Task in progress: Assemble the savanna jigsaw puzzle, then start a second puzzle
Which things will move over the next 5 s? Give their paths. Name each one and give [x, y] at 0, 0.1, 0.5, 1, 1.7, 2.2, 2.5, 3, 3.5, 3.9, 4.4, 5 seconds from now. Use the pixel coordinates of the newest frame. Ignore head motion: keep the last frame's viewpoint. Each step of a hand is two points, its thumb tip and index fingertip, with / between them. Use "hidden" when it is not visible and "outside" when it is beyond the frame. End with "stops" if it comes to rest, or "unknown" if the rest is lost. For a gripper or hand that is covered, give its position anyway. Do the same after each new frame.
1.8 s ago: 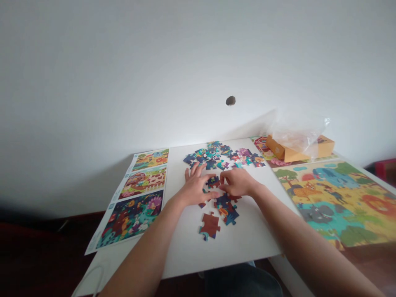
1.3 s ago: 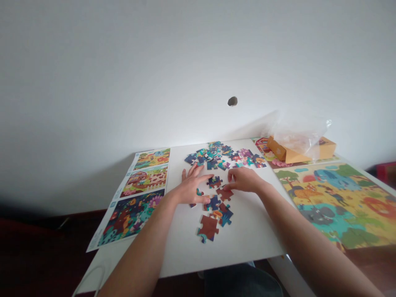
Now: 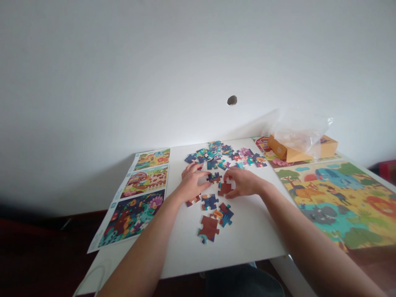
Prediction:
red-brown puzzle piece: [225, 189] [225, 186] [215, 173] [215, 169] [213, 170] [213, 171] [215, 185] [216, 204] [218, 188] [218, 189] [218, 189] [218, 186]
left hand: [210, 183]/[211, 175] [211, 183]/[211, 176] [209, 174]/[209, 178] [207, 171]/[209, 164] [204, 170]/[208, 165] [203, 171]/[206, 164] [205, 180]/[208, 176] [207, 182]/[209, 176] [205, 195]/[210, 176] [209, 188]/[211, 182] [210, 189]/[210, 186] [210, 189]/[211, 180]
right hand: [227, 197]/[226, 181] [227, 194]/[224, 180] [221, 173]/[223, 173] [221, 170]/[224, 175] [221, 174]/[217, 164] [220, 176]/[218, 168] [223, 189]/[219, 180] [225, 205]/[219, 197] [225, 193]/[222, 184] [227, 191]/[225, 182] [226, 191]/[226, 188] [226, 189]/[226, 187]

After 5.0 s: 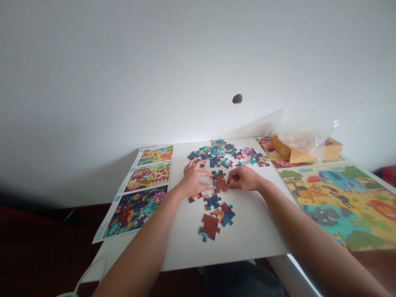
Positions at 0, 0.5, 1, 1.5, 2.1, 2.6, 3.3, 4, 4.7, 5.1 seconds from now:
right hand: [228, 187]/[228, 185] [229, 186]/[228, 184] [229, 186]/[228, 184] [229, 185]/[228, 184] [229, 185]/[228, 185] [228, 186]/[228, 185] [228, 186]/[228, 185] [235, 181]/[221, 179] [222, 188]/[219, 180] [226, 185]/[223, 178]

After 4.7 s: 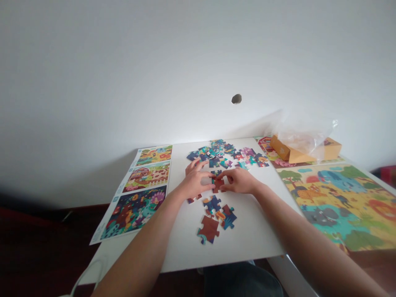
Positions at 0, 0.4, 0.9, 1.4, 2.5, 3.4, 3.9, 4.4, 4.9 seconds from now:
blue puzzle piece with orange patch: [227, 218] [227, 218] [227, 218] [227, 218] [228, 200] [234, 180] [233, 182] [226, 177] [218, 173]
navy puzzle piece: [212, 205] [212, 205] [212, 205] [212, 205] [210, 208] [205, 211] stops
left hand: [213, 186]/[214, 179] [213, 186]/[213, 178] [212, 184]/[212, 177] [210, 183]/[211, 176] [216, 197]/[214, 177] [214, 199]/[215, 174] [212, 193]/[212, 179] [218, 180]/[219, 181] [213, 171]/[213, 175]
right hand: [222, 188]/[219, 180] [226, 185]/[222, 178] [225, 184]/[222, 178] [226, 208]/[232, 197] [226, 193]/[230, 185] [230, 183]/[233, 171] [231, 188]/[230, 179] [226, 181]/[222, 174] [225, 182]/[220, 166]

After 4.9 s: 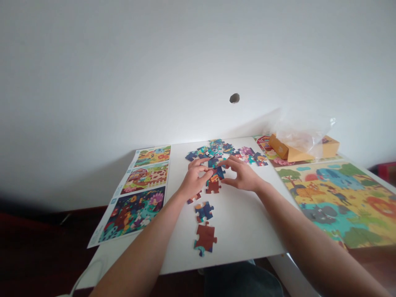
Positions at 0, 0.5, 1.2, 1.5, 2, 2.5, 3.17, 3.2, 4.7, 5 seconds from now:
blue puzzle piece with orange patch: [217, 173] [217, 171] [218, 172] [218, 175] [223, 182] stops
left hand: [211, 171]/[212, 175] [211, 178]/[212, 172] [213, 183]/[213, 164] [214, 182]/[214, 170] [208, 189]/[209, 175] [208, 190]/[210, 175] [207, 189]/[215, 183] [207, 188]/[215, 183] [208, 189]/[213, 176] [210, 190]/[215, 178]
right hand: [223, 181]/[218, 166] [225, 179]/[221, 166] [224, 180]/[222, 166] [225, 183]/[221, 169] [229, 190]/[225, 177] [229, 191]/[225, 178] [229, 190]/[226, 178] [229, 190]/[226, 178] [227, 188]/[224, 178] [226, 183]/[223, 179]

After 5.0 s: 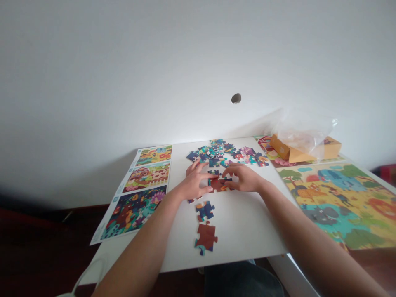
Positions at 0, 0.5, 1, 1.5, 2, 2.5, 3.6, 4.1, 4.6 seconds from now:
navy puzzle piece: [205, 211] [205, 211] [205, 211] [205, 211] [206, 208] [205, 208] [203, 203] [201, 208] [202, 205]
orange and teal puzzle piece: [194, 199] [194, 199] [194, 199] [194, 199] [194, 199] [194, 199] [193, 191] stops
red-brown puzzle piece with teal corner: [207, 238] [207, 238] [207, 238] [207, 238] [207, 238] [207, 238] [193, 225] [193, 233] [193, 233]
left hand: [211, 189]/[216, 177] [212, 188]/[218, 180] [192, 173]/[202, 175] [190, 175]/[202, 177] [186, 173]/[199, 170] [187, 173]/[199, 170] [184, 171]/[195, 168] stops
right hand: [227, 183]/[224, 178] [235, 178]/[227, 180] [233, 179]/[225, 177] [219, 186]/[215, 182] [202, 200]/[200, 195] [207, 207]/[201, 195] [198, 212]/[193, 194] [204, 201]/[196, 201] [202, 196]/[199, 194]

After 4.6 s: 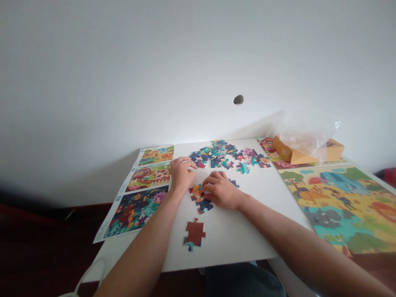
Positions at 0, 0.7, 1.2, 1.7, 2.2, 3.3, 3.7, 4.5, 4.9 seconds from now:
red-brown puzzle piece: [219, 186] [219, 186] [219, 186] [219, 186] [219, 186] [216, 185] [211, 184] stops
blue puzzle piece with orange patch: [234, 183] [234, 183] hidden hidden hidden [227, 186] [223, 185] stops
navy puzzle piece: [204, 205] [207, 206] [207, 206] [207, 206] [207, 206] [197, 199] stops
orange and teal puzzle piece: [197, 192] [201, 188] [211, 172] [209, 166] [212, 168] [222, 159] [216, 164] [217, 172] [226, 178]
left hand: [187, 172]/[197, 169] [189, 171]/[199, 170] [207, 169]/[208, 176] [207, 165]/[208, 174] [209, 167]/[209, 176] [212, 191]/[214, 178] [210, 170]/[212, 171] [212, 172]/[212, 176] [210, 182]/[214, 176]
right hand: [204, 197]/[201, 195] [207, 194]/[201, 189] [219, 174]/[215, 169] [216, 178]/[215, 158] [216, 178]/[214, 159] [223, 168]/[225, 150] [220, 175]/[220, 156] [220, 171]/[219, 166] [226, 170]/[226, 173]

